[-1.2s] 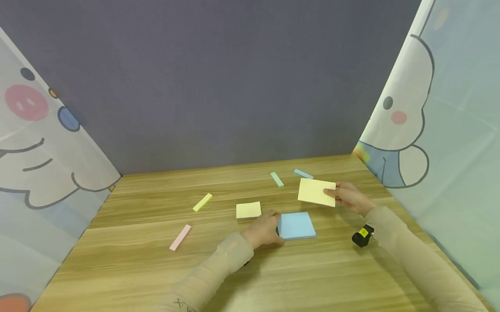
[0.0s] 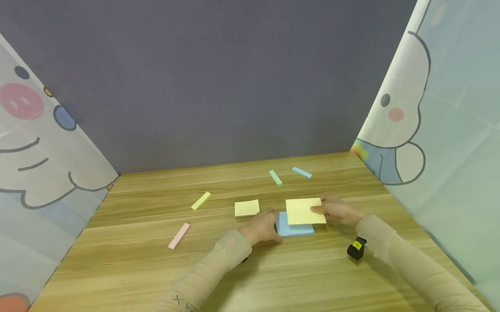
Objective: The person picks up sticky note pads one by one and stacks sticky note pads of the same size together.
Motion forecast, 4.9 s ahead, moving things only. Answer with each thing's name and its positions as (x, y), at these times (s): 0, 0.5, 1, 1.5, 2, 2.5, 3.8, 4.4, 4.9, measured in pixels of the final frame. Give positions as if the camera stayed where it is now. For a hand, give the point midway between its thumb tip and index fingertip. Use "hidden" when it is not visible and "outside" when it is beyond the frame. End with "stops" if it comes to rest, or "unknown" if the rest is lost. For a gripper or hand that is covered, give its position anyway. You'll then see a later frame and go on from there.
large yellow sticky note pad: (305, 211) (300, 218) (297, 220) (295, 220) stops
right hand: (321, 211) (313, 218) (305, 217) (302, 220) (302, 219) (301, 221) (305, 226) stops

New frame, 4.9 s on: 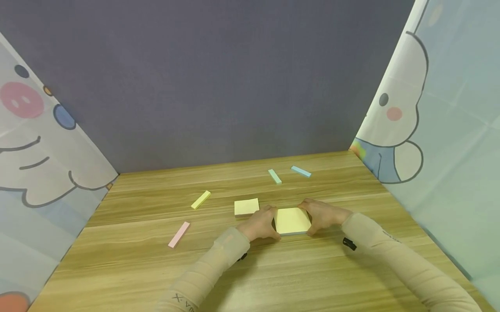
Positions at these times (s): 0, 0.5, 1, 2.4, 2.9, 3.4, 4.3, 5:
right hand: (304, 226) (304, 226) (303, 209) (276, 183) (280, 184) (281, 187) stops

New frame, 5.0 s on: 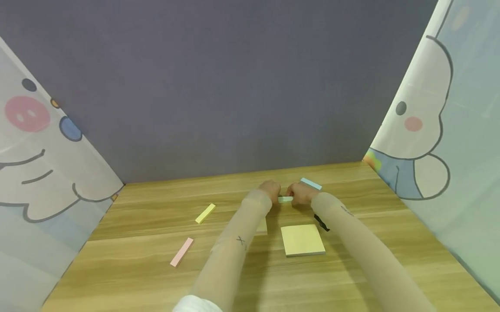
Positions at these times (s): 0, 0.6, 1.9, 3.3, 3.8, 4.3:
narrow green sticky note pad: (285, 199) (284, 203) (284, 210) stops
left hand: (276, 205) (275, 208) (275, 216) (275, 217) (274, 201) (225, 197)

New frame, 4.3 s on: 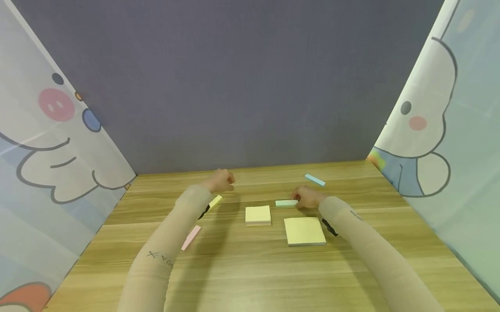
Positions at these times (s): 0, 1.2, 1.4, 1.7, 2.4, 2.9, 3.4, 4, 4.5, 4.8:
narrow yellow sticky note pad: (213, 204) (216, 204) (217, 204) (217, 205) (217, 205) (218, 205) (218, 207) (220, 206) (224, 202) (227, 200)
left hand: (232, 188) (206, 213) (207, 213) (207, 212) (207, 214) (207, 212) (208, 212) (207, 214) (210, 208) (213, 207)

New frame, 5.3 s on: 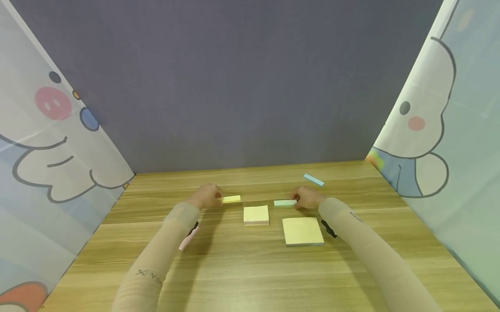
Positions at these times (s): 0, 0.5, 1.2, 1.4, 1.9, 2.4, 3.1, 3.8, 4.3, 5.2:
narrow yellow sticky note pad: (230, 199) (237, 195) (251, 193) (255, 194) (263, 196) (270, 197) (277, 198) (282, 200) (283, 199) (287, 201)
left hand: (216, 207) (226, 202) (241, 198) (245, 199) (253, 201) (261, 201) (265, 203) (275, 203) (276, 203) (279, 205)

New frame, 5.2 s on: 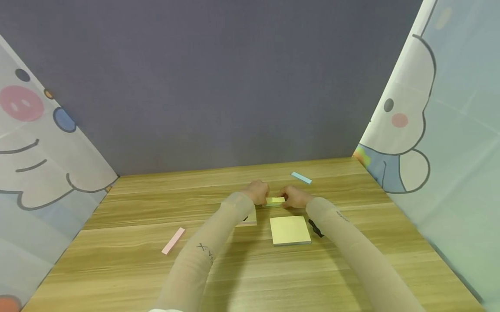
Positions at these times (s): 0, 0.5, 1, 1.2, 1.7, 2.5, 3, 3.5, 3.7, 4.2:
left hand: (266, 204) (267, 205) (264, 206) (264, 207) (264, 205) (263, 206) (263, 198) (243, 186) (231, 190) (207, 210)

